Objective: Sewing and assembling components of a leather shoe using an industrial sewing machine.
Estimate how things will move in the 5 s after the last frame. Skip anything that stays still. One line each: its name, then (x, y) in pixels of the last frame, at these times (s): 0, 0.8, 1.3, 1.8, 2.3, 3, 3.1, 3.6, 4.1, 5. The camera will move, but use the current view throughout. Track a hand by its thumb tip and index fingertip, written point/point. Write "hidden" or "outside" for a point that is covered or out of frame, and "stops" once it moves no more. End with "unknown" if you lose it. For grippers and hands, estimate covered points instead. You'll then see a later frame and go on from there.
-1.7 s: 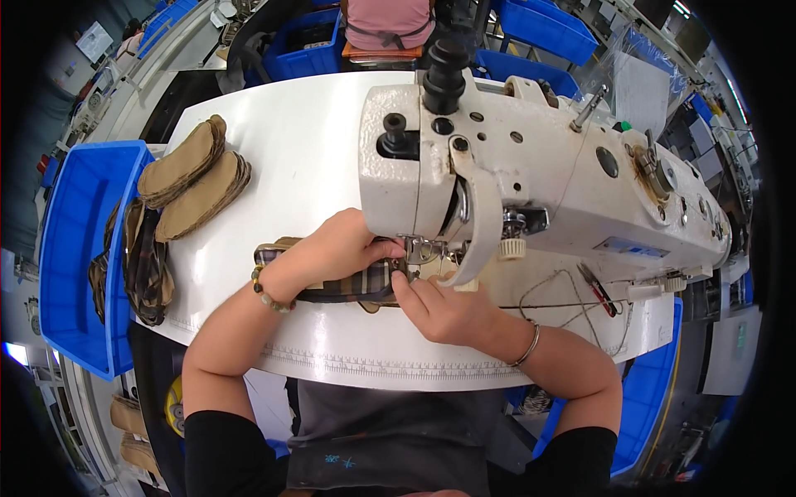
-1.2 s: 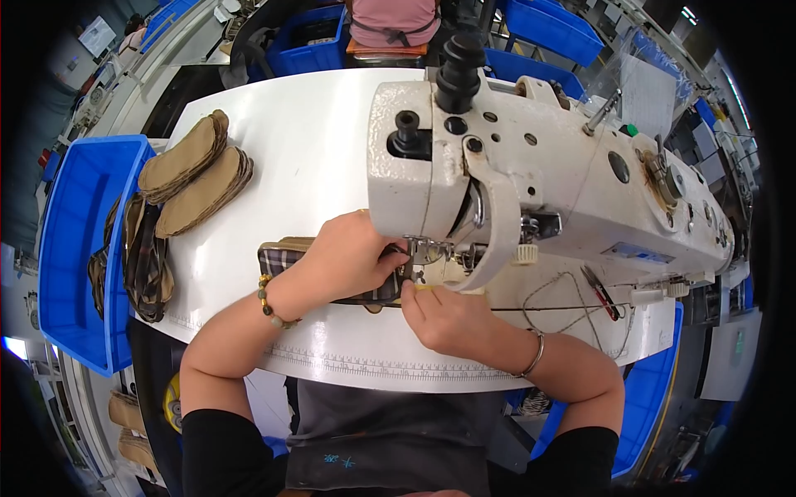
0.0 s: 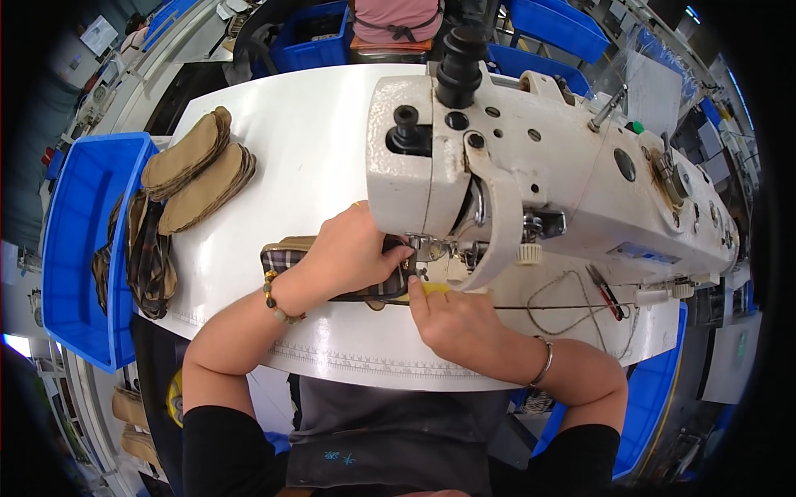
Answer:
dark plaid shoe piece with tan lining: (336, 270) (344, 242) (346, 239) (347, 234) (346, 235) (349, 236) (346, 236) (346, 238) (348, 255) (367, 305)
left hand: (402, 249)/(404, 230) (407, 216)/(418, 191) (393, 219)/(402, 197) (402, 249)/(415, 234) (400, 243)/(413, 234) (405, 248)/(409, 236) (400, 253)/(409, 239) (403, 244)/(412, 229) (408, 237)/(412, 219) (400, 247)/(401, 235)
right hand: (433, 312)/(417, 280) (452, 277)/(432, 252) (438, 274)/(430, 249) (435, 259)/(428, 249) (438, 267)/(428, 255) (431, 261)/(421, 248) (436, 272)/(422, 254) (431, 265)/(430, 255) (431, 261)/(435, 258) (428, 295)/(417, 278)

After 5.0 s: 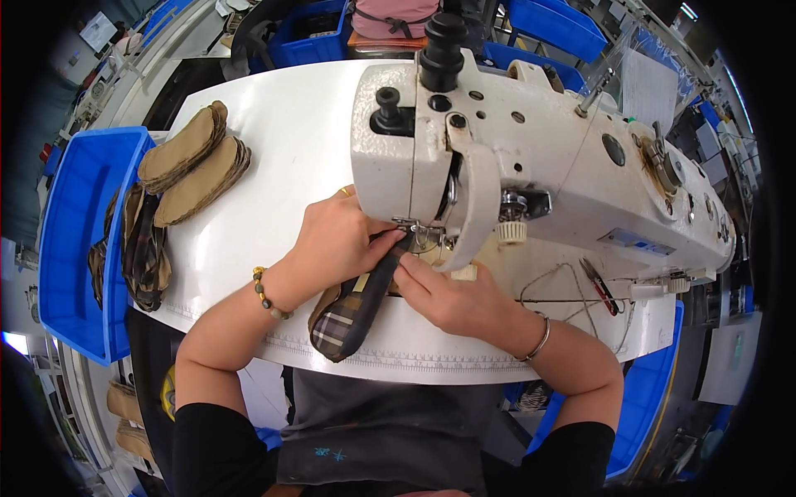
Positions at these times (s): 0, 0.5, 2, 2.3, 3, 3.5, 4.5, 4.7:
dark plaid shoe piece with tan lining: (358, 296) (353, 291) (373, 298) (374, 297) (377, 273) (380, 269) (386, 241) (388, 236)
left hand: (392, 239)/(393, 227) (399, 233)/(401, 209) (372, 266)/(404, 250) (374, 264)/(404, 247) (366, 321)/(401, 277) (370, 317)/(396, 285) (376, 285)/(411, 256) (374, 275)/(400, 250)
right hand: (420, 287)/(408, 269) (405, 298)/(403, 279) (399, 327)/(410, 306) (407, 325)/(408, 309) (407, 330)/(409, 316) (408, 339)/(418, 334) (413, 311)/(418, 306) (415, 298)/(421, 294)

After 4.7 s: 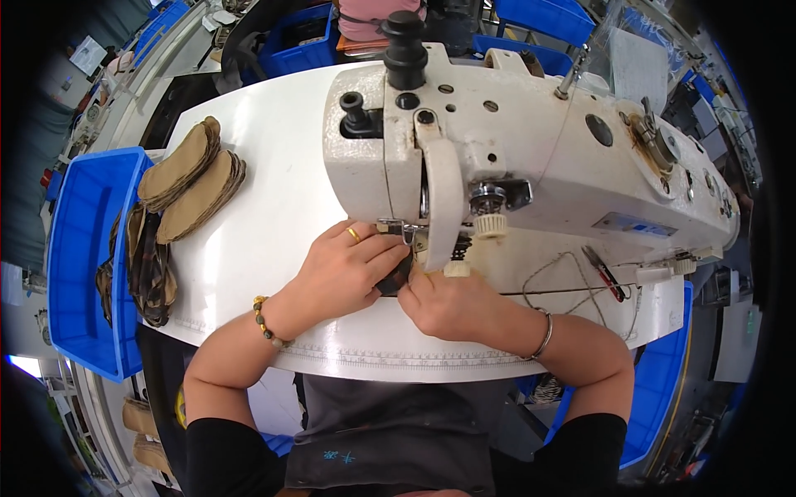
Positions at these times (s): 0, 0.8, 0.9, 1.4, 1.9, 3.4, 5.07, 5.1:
dark plaid shoe piece with tan lining: (386, 239) (381, 228) (381, 227) (382, 229) (383, 231) (376, 218) (373, 200) (373, 200)
left hand: (375, 278)/(399, 252) (373, 269)/(390, 247) (373, 270)/(391, 249) (393, 288)/(400, 269) (391, 291)/(401, 276) (392, 217)/(360, 203) (385, 246)/(373, 238) (386, 246)/(375, 235)
right hand: (417, 298)/(423, 294) (424, 274)/(417, 262) (424, 275)/(419, 267) (424, 286)/(425, 285) (427, 315)/(418, 292) (418, 251)/(408, 246) (419, 253)/(413, 252) (419, 253)/(414, 254)

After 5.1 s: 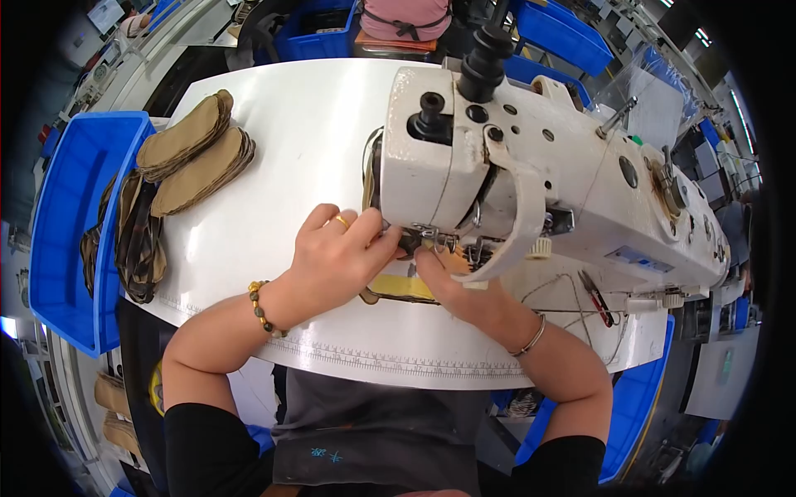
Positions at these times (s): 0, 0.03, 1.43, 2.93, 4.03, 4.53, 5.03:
dark plaid shoe piece with tan lining: (386, 199) (386, 199) (386, 223) (369, 184) (355, 200) (349, 208) (344, 217)
left hand: (393, 247)/(382, 237) (393, 247)/(384, 235) (396, 258)/(402, 247) (405, 239)/(410, 219) (402, 231)/(416, 206) (398, 227)/(413, 202) (374, 266)/(385, 242)
right hand: (423, 258)/(418, 257) (422, 258)/(418, 258) (425, 270)/(444, 276) (431, 266)/(417, 249) (417, 269)/(410, 253) (414, 267)/(413, 258) (424, 265)/(420, 254)

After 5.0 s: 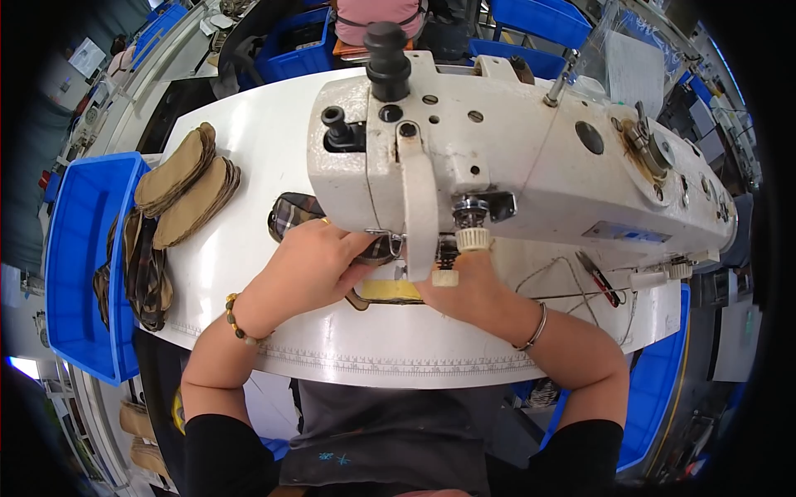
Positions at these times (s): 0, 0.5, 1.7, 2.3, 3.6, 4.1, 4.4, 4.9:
dark plaid shoe piece with tan lining: (331, 229) (334, 252) stops
left hand: (363, 273)/(372, 249) (363, 256)/(376, 245) (378, 258)/(389, 247) (376, 269)/(395, 255) (370, 270)/(391, 258) (371, 266)/(395, 252) (371, 264)/(391, 250) (371, 256)/(386, 245)
right hand: (417, 266)/(411, 255) (408, 294)/(395, 277) (423, 275)/(415, 267) (418, 291)/(402, 264) (422, 285)/(405, 260) (418, 287)/(400, 262) (416, 285)/(399, 261) (410, 272)/(408, 266)

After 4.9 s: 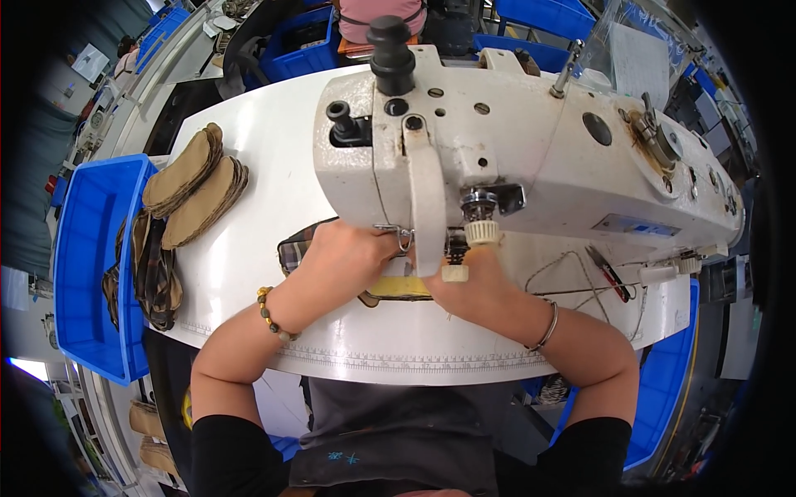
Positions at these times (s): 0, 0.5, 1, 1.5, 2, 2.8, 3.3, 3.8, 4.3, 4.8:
dark plaid shoe piece with tan lining: (340, 246) (344, 266) (349, 276) (351, 278) (358, 286) (369, 303) (377, 300) (374, 293) stops
left hand: (381, 253)/(395, 242) (383, 251)/(393, 242) (381, 260)/(395, 250) (387, 258)/(398, 252) (387, 257)/(398, 248) (389, 261)/(385, 258) (391, 256)/(385, 256) (352, 246)/(359, 231) (384, 271)/(364, 270) (381, 282)/(389, 271)
right hand: (420, 269)/(417, 262) (424, 270)/(418, 260) (428, 271)/(424, 262) (427, 282)/(410, 256) (420, 271)/(416, 259) (426, 287)/(410, 268) (425, 292)/(421, 285) (419, 277)/(416, 266) (415, 301)/(415, 295) (421, 305)/(424, 294)

